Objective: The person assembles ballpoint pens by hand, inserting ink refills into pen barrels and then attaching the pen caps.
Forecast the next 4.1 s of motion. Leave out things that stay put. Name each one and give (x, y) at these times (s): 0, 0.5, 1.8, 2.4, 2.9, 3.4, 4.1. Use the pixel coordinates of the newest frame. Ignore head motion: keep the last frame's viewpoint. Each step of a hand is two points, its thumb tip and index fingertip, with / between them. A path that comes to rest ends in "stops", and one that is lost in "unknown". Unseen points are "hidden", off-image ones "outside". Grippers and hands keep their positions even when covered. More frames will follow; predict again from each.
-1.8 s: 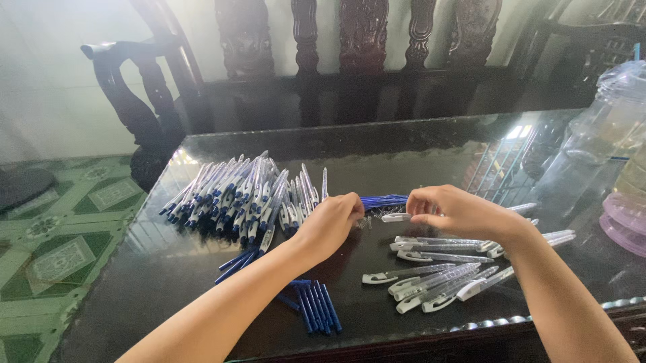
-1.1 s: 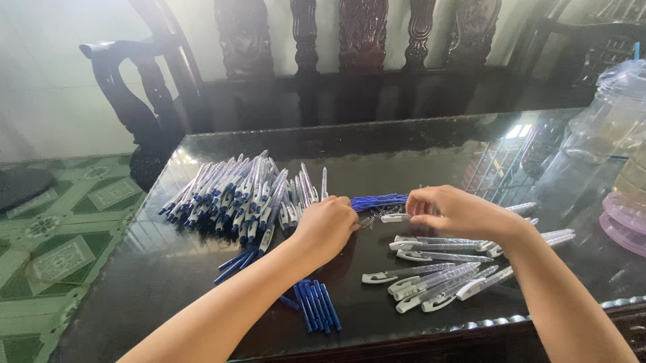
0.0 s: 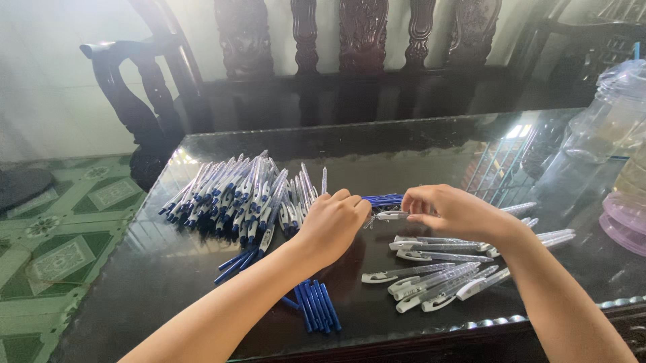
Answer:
clear pen barrel with white clip: (401, 215) (394, 207) (417, 185) (409, 189) (403, 197) (398, 201) (398, 200)
left hand: (352, 217)/(354, 223) (367, 204)/(365, 204) (329, 194)/(333, 199) (328, 193)/(336, 196) (346, 196)/(345, 199) (240, 259)/(241, 244) (233, 260)/(227, 251)
right hand: (410, 220)/(409, 220) (406, 211)/(393, 212) (434, 190)/(399, 179) (420, 193)/(390, 185) (412, 199)/(378, 192) (409, 204)/(378, 199) (411, 207)/(380, 202)

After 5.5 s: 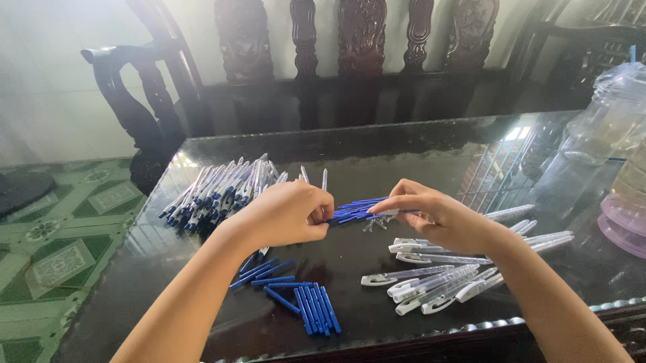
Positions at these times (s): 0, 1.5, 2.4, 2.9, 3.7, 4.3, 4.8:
clear pen barrel with white clip: (396, 212) (394, 207) (399, 208) (402, 212) (379, 196) hidden hidden
clear pen barrel with white clip: (426, 249) (426, 249) (426, 249) (426, 249) (426, 249) (421, 248) (418, 222)
blue pen cap tube: (332, 219) (360, 206) (363, 200) (368, 204) hidden hidden hidden
left hand: (323, 228)/(325, 226) (357, 214)/(372, 173) (352, 204)/(349, 202) (350, 199)/(340, 212) (346, 200)/(338, 203) (284, 198)/(282, 195) (346, 223)/(340, 214)
right hand: (401, 217)/(372, 218) (390, 217)/(380, 183) (389, 216)/(385, 183) (392, 221)/(386, 184) (395, 219)/(388, 177) (413, 261)/(408, 244) (417, 233)/(409, 233)

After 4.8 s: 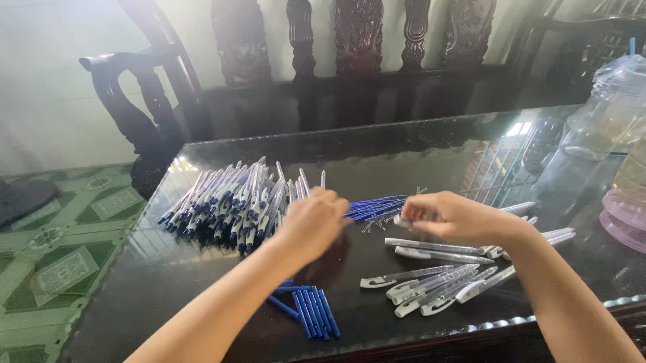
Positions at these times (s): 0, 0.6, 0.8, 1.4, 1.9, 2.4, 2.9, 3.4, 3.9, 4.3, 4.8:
clear pen barrel with white clip: (410, 222) (407, 221) (405, 222) (404, 219) (404, 190) (406, 199) (394, 208) (394, 206) (395, 207) (391, 208) (385, 214)
blue pen cap tube: hidden hidden hidden hidden hidden (231, 277) (231, 277) (231, 277) (272, 243) (307, 215) (337, 216)
left hand: (344, 224)/(338, 215) (366, 227)/(360, 223) (370, 230)/(363, 227) (376, 213)/(369, 208) (339, 215)/(333, 215) (323, 213)/(328, 218) (348, 213)/(344, 217) (243, 280)/(244, 261) (226, 271)/(227, 256) (304, 228)/(299, 224) (322, 221)/(324, 217)
right hand: (414, 232)/(406, 232) (408, 227)/(392, 223) (404, 226)/(390, 223) (396, 226)/(386, 225) (406, 195)/(389, 169) (423, 206)/(396, 201) (403, 212)/(376, 208) (404, 210)/(382, 206) (407, 209)/(386, 204) (400, 212)/(377, 207) (394, 218)/(373, 215)

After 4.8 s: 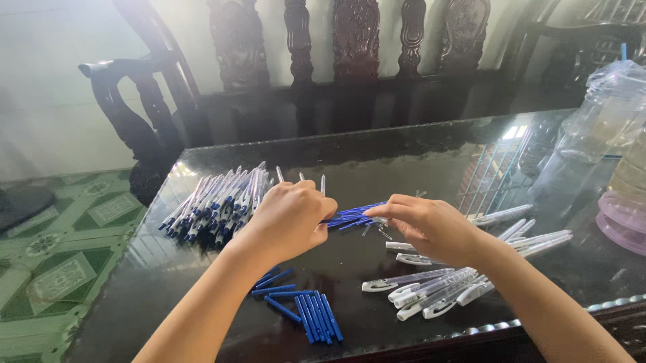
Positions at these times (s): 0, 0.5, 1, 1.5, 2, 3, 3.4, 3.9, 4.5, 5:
clear pen barrel with white clip: (384, 219) (381, 221) (396, 210) (386, 218) (373, 204) hidden hidden hidden hidden hidden
clear pen barrel with white clip: (408, 247) (408, 247) (408, 247) (408, 247) (408, 247) (411, 236) (422, 216) (415, 221) (428, 217) (423, 191)
blue pen cap tube: (335, 221) (349, 220) (363, 210) hidden hidden hidden hidden hidden hidden hidden
left hand: (320, 226)/(323, 223) (332, 225)/(329, 224) (341, 212)/(340, 218) (349, 221)/(343, 232) (327, 213)/(325, 210) (283, 199)/(278, 200) (369, 234)/(360, 227) (367, 228)/(361, 232) (374, 220)/(375, 205) (369, 230)/(363, 229)
right hand: (393, 223)/(371, 220) (396, 225)/(372, 222) (393, 214)/(380, 203) (389, 216)/(385, 217) (396, 222)/(388, 202) (418, 241)/(411, 241) (409, 226)/(405, 225) (406, 228)/(400, 225) (402, 225)/(392, 222) (415, 195)/(410, 174)

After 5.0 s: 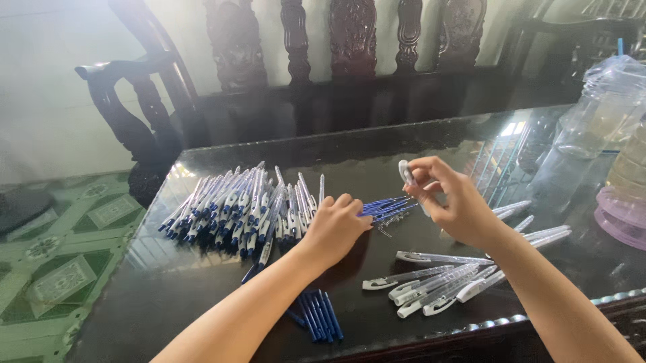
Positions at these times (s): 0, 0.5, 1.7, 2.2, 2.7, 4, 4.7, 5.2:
clear pen barrel with white clip: (414, 185) (421, 197) (392, 211) (392, 213) (393, 214) (389, 213) (374, 218) (284, 156)
thin blue ink refill: (382, 211) (372, 195) hidden hidden hidden hidden hidden hidden
blue pen cap tube: (249, 272) (249, 272) (249, 272) (278, 251) (314, 225) (344, 215) hidden hidden
left hand: (367, 227)/(361, 226) (342, 197)/(337, 203) (239, 276)/(240, 257) (241, 267)/(243, 248) (305, 234)/(305, 230) (330, 218)/(336, 220) (371, 227)/(383, 205) (262, 185)/(258, 185)
right hand: (410, 191)/(406, 170) (432, 199)/(415, 187) (405, 216)/(380, 211) (407, 220)/(386, 214) (403, 218)/(379, 217) (412, 215)/(383, 212) (402, 220)/(380, 215) (418, 200)/(412, 185)

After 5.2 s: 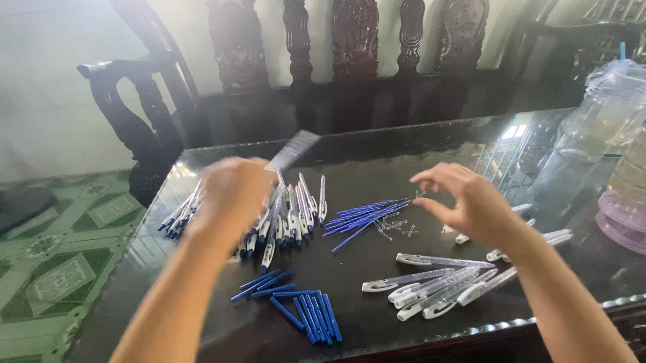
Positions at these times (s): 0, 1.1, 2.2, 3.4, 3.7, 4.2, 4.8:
clear pen barrel with white clip: (442, 261) (423, 241) (410, 224) (401, 221) (407, 207) (405, 211) (398, 221)
left hand: (263, 185)/(259, 185) (376, 249)/(375, 246) (381, 219)/(381, 215) (381, 212)/(384, 211) (368, 214)/(367, 210) (339, 247)/(339, 232) (353, 237)/(353, 230)
right hand: (419, 202)/(413, 187) (422, 249)/(408, 247) (401, 232)/(389, 226) (401, 228)/(382, 220) (406, 215)/(389, 182) (406, 219)/(397, 212) (403, 230)/(388, 225)

